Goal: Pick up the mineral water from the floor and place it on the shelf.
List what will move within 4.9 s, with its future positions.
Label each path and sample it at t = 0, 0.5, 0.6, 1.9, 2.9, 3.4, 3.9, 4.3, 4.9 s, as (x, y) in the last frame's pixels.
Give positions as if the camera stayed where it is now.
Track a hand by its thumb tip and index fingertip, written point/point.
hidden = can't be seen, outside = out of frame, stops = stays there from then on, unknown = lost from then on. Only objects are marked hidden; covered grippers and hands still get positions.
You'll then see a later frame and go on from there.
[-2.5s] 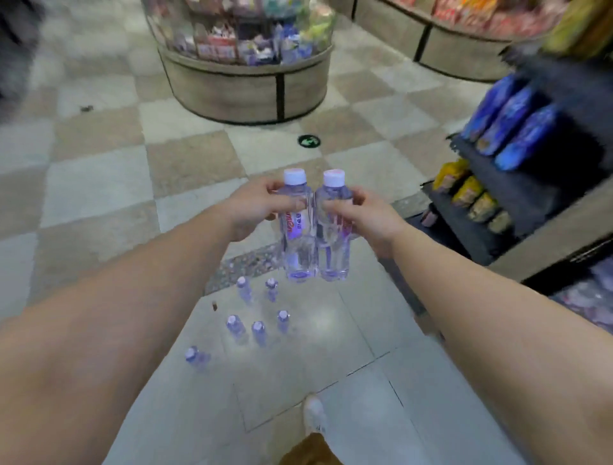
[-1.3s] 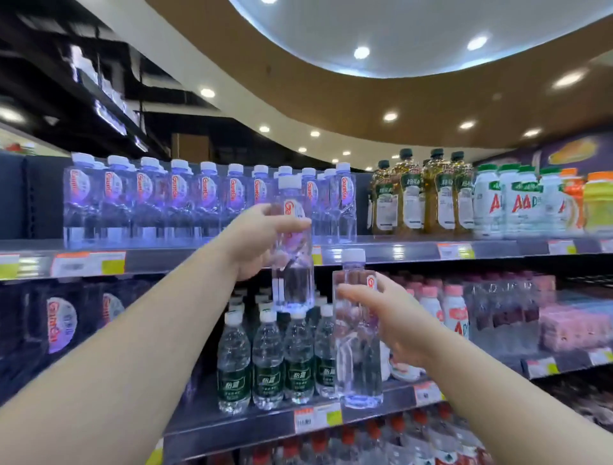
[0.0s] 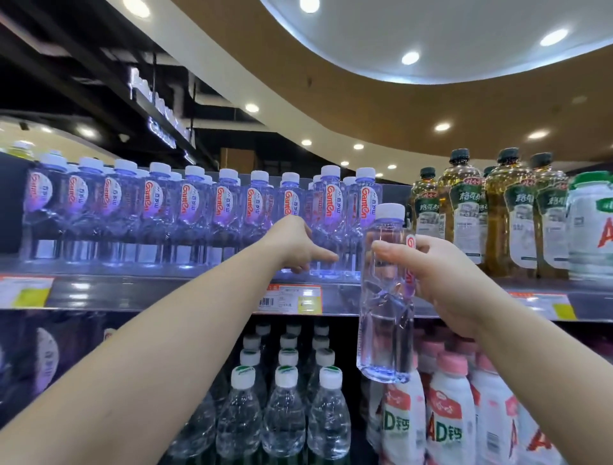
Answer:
clear Ganten water bottle: (387, 295) (341, 212) (320, 206) (295, 220) stops
left hand: (338, 258)/(312, 240) (334, 224)/(320, 222) (327, 228)/(311, 220) (302, 251)/(273, 228) (191, 294)/(176, 277) unknown
right hand: (369, 246)/(366, 254) (319, 169)/(325, 186) (292, 165)/(305, 183) (325, 253)/(322, 265) (230, 281)/(243, 263) unknown

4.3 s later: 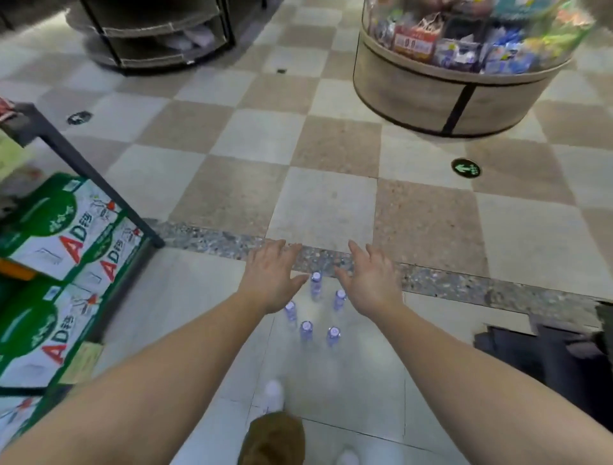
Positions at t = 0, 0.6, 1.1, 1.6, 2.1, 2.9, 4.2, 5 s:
clear Ganten water bottle: (306, 332) (306, 332) (311, 331) (344, 284) (469, 268) hidden hidden hidden
clear Ganten water bottle: (333, 337) (333, 337) (331, 335) (359, 296) (532, 310) hidden hidden hidden
left hand: (305, 272)/(297, 241) (309, 318)/(309, 299) (309, 337)/(312, 325) (343, 296)/(349, 273) (521, 255)/(541, 235) unknown
right hand: (338, 264)/(353, 239) (327, 317)/(339, 303) (328, 340)/(332, 327) (350, 301)/(361, 287) (561, 268)/(561, 251) unknown

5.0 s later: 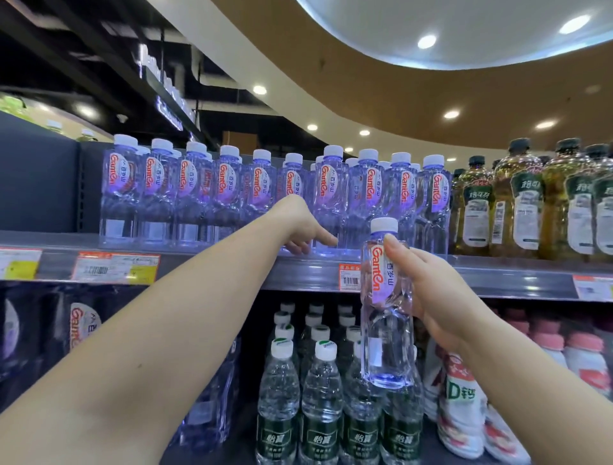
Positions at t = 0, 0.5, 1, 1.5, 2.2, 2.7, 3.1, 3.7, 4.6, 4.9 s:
clear Ganten water bottle: (386, 304) (371, 287) (309, 192) (275, 189) (295, 199) (298, 199) stops
left hand: (339, 239)/(312, 237) (337, 238)/(306, 235) (294, 208)/(287, 194) (287, 177)/(274, 181) (303, 230)/(280, 186) (309, 230)/(277, 197) (189, 262)/(178, 239) unknown
right hand: (381, 237)/(364, 252) (366, 219)/(355, 234) (301, 120)/(299, 158) (319, 148)/(310, 166) (333, 233)/(331, 240) (330, 244)/(327, 246) (245, 251)/(252, 237) unknown

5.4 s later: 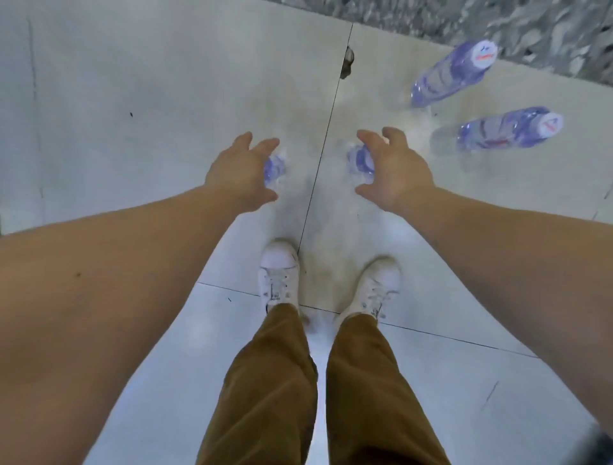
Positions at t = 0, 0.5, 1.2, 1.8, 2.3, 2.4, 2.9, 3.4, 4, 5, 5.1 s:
clear Ganten water bottle: (271, 169) (343, 141) hidden hidden hidden hidden hidden hidden hidden hidden hidden
clear Ganten water bottle: (361, 160) (399, 146) hidden hidden hidden hidden hidden hidden hidden hidden hidden
left hand: (272, 198)/(270, 145) (322, 157)/(338, 123) unknown
right hand: (360, 188)/(360, 135) (414, 167)/(407, 102) unknown

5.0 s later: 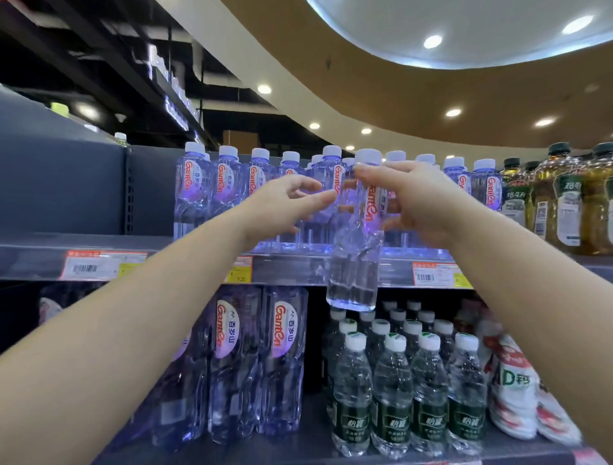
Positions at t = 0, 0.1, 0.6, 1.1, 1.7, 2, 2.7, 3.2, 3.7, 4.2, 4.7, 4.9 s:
clear Ganten water bottle: (358, 231) (345, 217) (279, 173) (287, 198) (296, 198) (293, 190) stops
left hand: (338, 197)/(322, 188) (337, 214)/(322, 181) (295, 189)/(269, 146) (294, 226)/(275, 171) (301, 228)/(281, 184) (297, 221)/(275, 194) unknown
right hand: (352, 169)/(346, 180) (337, 155)/(333, 169) (325, 194)/(326, 198) (317, 260)/(325, 242) (319, 261)/(326, 247) (320, 260)/(324, 247) unknown

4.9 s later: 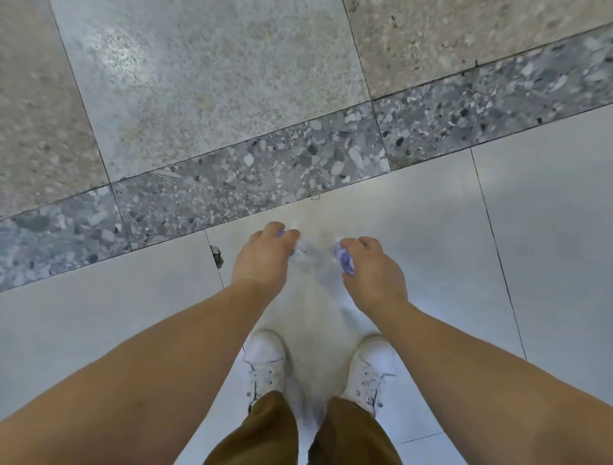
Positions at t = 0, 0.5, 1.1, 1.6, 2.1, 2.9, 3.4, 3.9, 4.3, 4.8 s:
clear Ganten water bottle: (290, 240) (393, 268) hidden hidden hidden hidden hidden hidden hidden hidden
clear Ganten water bottle: (345, 257) (578, 289) hidden hidden hidden hidden hidden hidden hidden hidden
left hand: (277, 257)/(292, 231) (376, 325)/(441, 197) unknown
right hand: (351, 269)/(342, 242) outside unknown

